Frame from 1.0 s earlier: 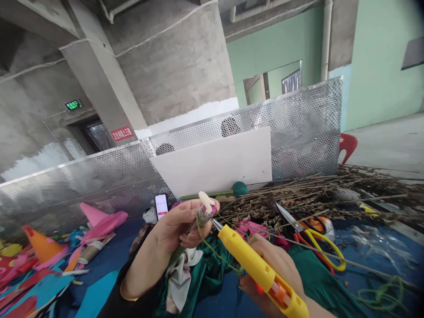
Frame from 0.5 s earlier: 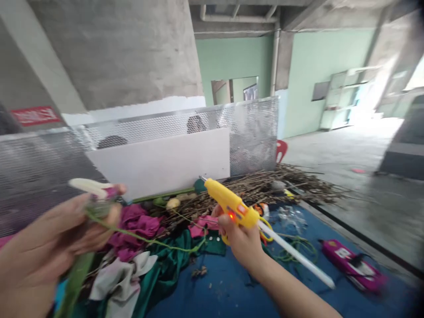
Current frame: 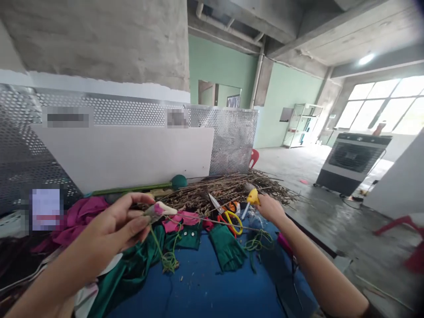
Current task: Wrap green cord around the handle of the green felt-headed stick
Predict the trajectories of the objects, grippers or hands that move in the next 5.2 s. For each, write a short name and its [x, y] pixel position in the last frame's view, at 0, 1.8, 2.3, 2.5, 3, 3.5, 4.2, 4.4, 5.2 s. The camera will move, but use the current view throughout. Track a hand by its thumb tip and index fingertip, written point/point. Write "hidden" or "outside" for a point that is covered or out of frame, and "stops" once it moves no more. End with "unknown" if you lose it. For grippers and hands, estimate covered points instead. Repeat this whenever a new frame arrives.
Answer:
yellow hot glue gun: [253, 198] [246, 210] stops
green felt-headed stick: [140, 216] [84, 283] [59, 291] [60, 288] [63, 289] [95, 291] [88, 296] [80, 306] [86, 300]
thin green cord: [168, 260] hidden hidden hidden [166, 253] [176, 232] [179, 232] [168, 241] [171, 246]
left hand: [150, 215]/[153, 204] [168, 221]/[172, 218] [157, 218]/[164, 219] [156, 218]/[162, 220] [159, 224]/[165, 230] [183, 251]/[186, 265] [174, 234]/[183, 224] [171, 231]/[178, 220] [174, 232]/[177, 223]

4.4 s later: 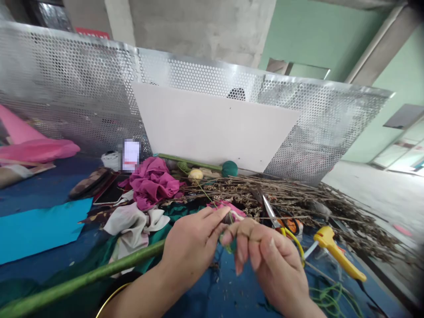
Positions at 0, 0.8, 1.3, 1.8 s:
green felt-headed stick: [132, 259] [138, 255] [125, 249] [102, 262]
left hand: [223, 224]/[231, 212] [227, 227]/[229, 216] [225, 217]/[223, 216] [229, 224]/[221, 225]
right hand: [269, 237]/[262, 276] [263, 265]/[255, 298] [274, 271]/[258, 302] [261, 220]/[262, 250]

